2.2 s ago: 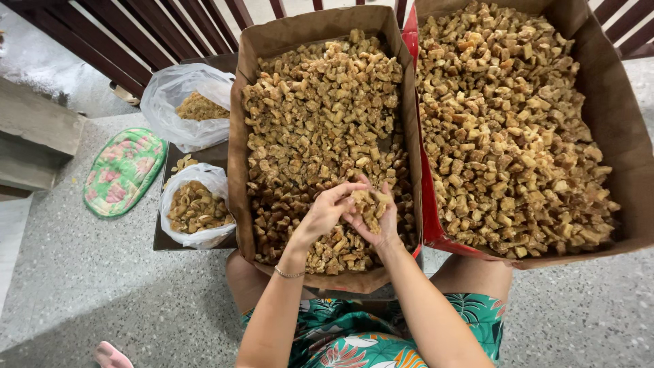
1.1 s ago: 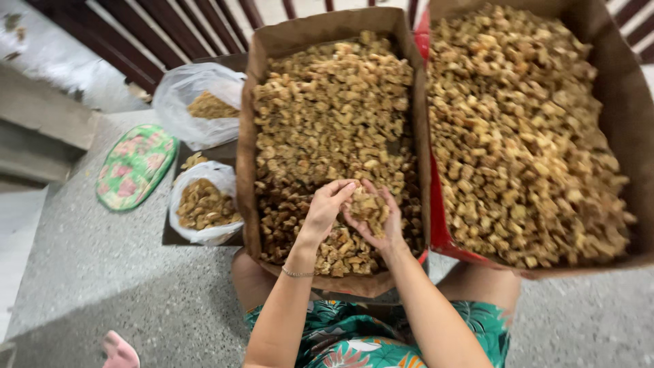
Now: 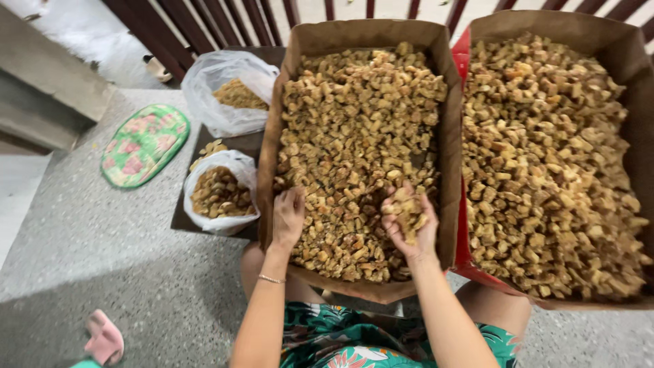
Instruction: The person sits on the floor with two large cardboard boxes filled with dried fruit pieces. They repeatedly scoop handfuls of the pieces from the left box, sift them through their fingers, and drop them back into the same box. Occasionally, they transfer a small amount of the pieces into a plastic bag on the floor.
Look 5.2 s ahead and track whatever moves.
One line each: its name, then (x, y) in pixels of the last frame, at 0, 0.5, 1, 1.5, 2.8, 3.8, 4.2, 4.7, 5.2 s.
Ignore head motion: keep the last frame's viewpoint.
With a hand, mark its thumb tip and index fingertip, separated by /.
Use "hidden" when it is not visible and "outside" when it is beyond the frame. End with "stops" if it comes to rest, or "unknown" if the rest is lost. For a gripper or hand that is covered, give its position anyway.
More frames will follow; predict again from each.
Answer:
handful of dried fruit pieces: hidden hidden hidden hidden (386, 202) (382, 209) (388, 212) (385, 213) (391, 215)
left hand: (301, 196)/(299, 191) (309, 188)/(305, 178) (315, 155)/(303, 136) (323, 194)/(319, 188) (391, 212)/(379, 205) (350, 180)/(367, 174) (379, 190)/(392, 184) (360, 187)/(361, 192) (395, 193)/(392, 193)
right hand: (424, 192)/(404, 181) (592, 132)/(627, 130) (356, 154)/(370, 128) (370, 198)/(375, 182) (397, 192)/(371, 196) (412, 193)/(386, 181) (403, 194)/(382, 198) (410, 191)/(382, 183) (409, 192)/(381, 187)

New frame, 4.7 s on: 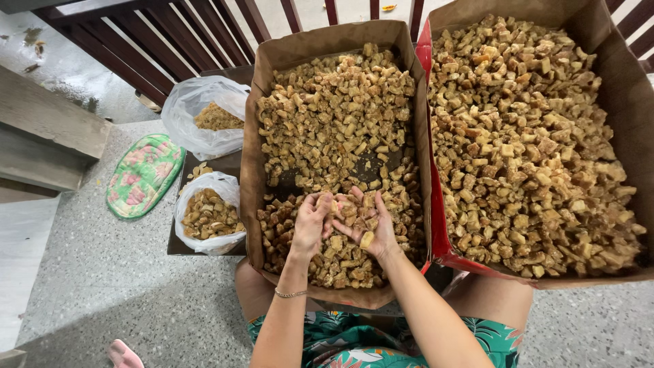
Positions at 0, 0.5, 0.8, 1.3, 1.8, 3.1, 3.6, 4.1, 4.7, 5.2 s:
handful of dried fruit pieces: hidden hidden hidden hidden hidden (352, 222) (353, 219) (375, 212) (376, 213) (368, 217)
left hand: (326, 194)/(331, 198) (358, 196)/(360, 195) (353, 188)/(367, 184) (315, 227)/(309, 216) (334, 201)/(328, 186) (341, 202)/(351, 189) (319, 214)/(319, 184) (319, 208)/(320, 192) (332, 244)/(337, 233) (346, 216)/(351, 192)
right hand: (380, 191)/(352, 186) (380, 192)/(353, 191) (381, 189)/(352, 190) (385, 182)/(366, 190) (480, 114)/(523, 93) (374, 193)/(345, 194) (375, 193)/(346, 190) (389, 188)/(370, 185) (396, 192)/(372, 182) (385, 193)/(360, 187)

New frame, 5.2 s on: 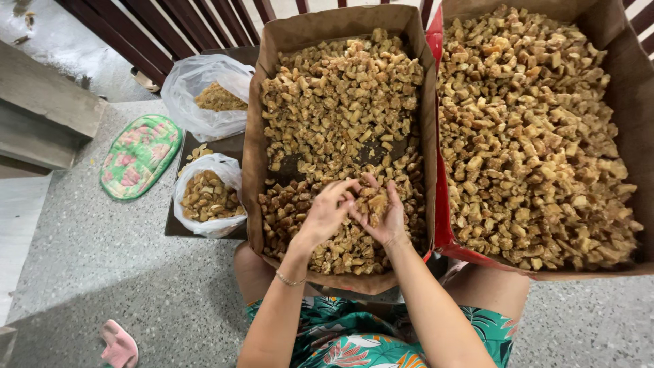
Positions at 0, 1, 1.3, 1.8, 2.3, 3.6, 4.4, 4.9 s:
handful of dried fruit pieces: hidden hidden hidden (351, 212) (366, 207) (360, 210) (376, 203) (381, 198)
left hand: (353, 202)/(359, 179) (328, 213)/(302, 188) (326, 217)/(308, 193) (350, 198)/(354, 197) (334, 183)/(339, 177) (335, 192)/(341, 170) (344, 244)/(334, 220) (330, 228)/(330, 223)
right hand: (392, 182)/(367, 175) (484, 111)/(464, 107) (375, 180)/(362, 182) (375, 187)/(355, 188) (386, 184)/(354, 180) (387, 181)/(347, 180) (393, 180)/(374, 178) (399, 176)/(379, 173)

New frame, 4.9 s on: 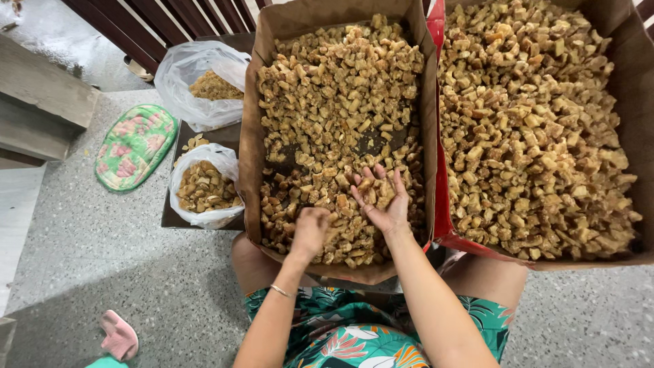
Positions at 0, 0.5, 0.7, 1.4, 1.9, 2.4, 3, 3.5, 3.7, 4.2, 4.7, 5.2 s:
handful of dried fruit pieces: (380, 192) (368, 198) (368, 195) (378, 192) (369, 197) (375, 193) hidden hidden hidden hidden hidden hidden
single dried fruit piece: hidden hidden hidden hidden hidden hidden hidden (333, 207) (336, 203) (344, 202) (345, 200) hidden
left hand: (328, 223)/(328, 217) (349, 178)/(356, 166) (332, 179)/(333, 170) (329, 221)/(339, 222) (355, 182)/(366, 177) (330, 223)/(336, 214) (342, 225)/(345, 220) (323, 209)/(331, 198) (326, 204)/(334, 195) (345, 198)/(341, 196) (333, 196)/(347, 201) (319, 201)/(296, 184)
right hand: (398, 170)/(379, 166) (388, 174)/(359, 170) (388, 175)/(364, 168) (401, 170)/(376, 159) (387, 174)/(362, 171) (388, 173)/(373, 168) (487, 128)/(525, 110) (387, 178)/(388, 171) (371, 179)/(364, 174) (349, 205)/(343, 198) (356, 194)/(348, 196) (379, 171)/(371, 176)

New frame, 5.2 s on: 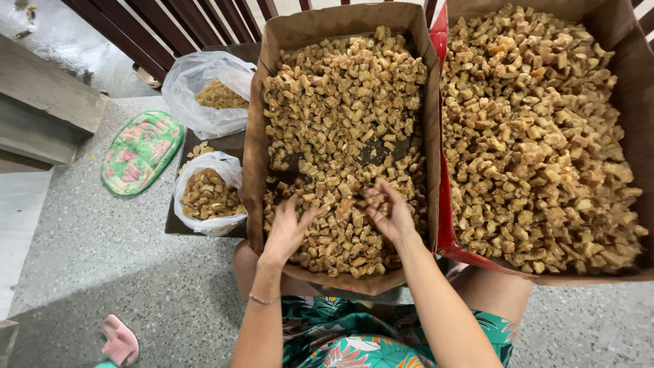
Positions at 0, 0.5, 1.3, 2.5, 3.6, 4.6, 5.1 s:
handful of dried fruit pieces: (380, 203) (384, 200) (380, 197) (430, 177) hidden hidden hidden
left hand: (321, 209)/(298, 191) (357, 243)/(339, 209) (349, 183)/(354, 167) (291, 203)/(288, 197) (179, 203)/(177, 203) (377, 243)/(368, 208) (326, 204)/(327, 205)
right hand: (381, 179)/(373, 184) (394, 182)/(387, 179) (401, 178)/(372, 171) (450, 156)/(440, 161) (376, 195)/(380, 184) (417, 182)/(416, 178) (389, 187)/(372, 188)

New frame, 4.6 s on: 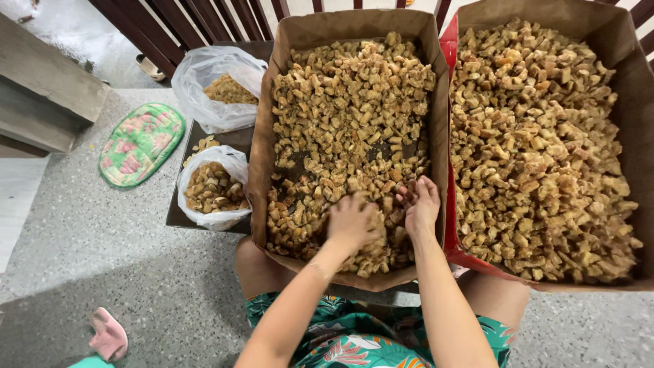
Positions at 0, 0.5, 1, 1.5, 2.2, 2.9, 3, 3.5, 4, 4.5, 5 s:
handful of dried fruit pieces: hidden hidden (401, 196) (394, 194) (378, 196) (388, 193) (388, 193) (380, 195) (385, 195) (370, 203) (374, 203)
left hand: (381, 238)/(373, 204) (332, 198)/(333, 199) (353, 203)/(342, 199) (349, 204)/(348, 204) (356, 188)/(362, 194) (332, 246)/(340, 229) (335, 247)/(338, 234) (369, 209)/(364, 190) (344, 249)/(337, 229) (356, 188)/(362, 185) (321, 185)/(334, 184)
right hand: (422, 181)/(420, 177) (394, 184)/(378, 184) (424, 183)/(404, 174) (417, 181)/(394, 169) (399, 182)/(372, 175) (413, 181)/(388, 173) (413, 181)/(388, 173) (410, 177)/(375, 170) (411, 182)/(385, 177) (397, 180)/(361, 180) (402, 182)/(369, 175)

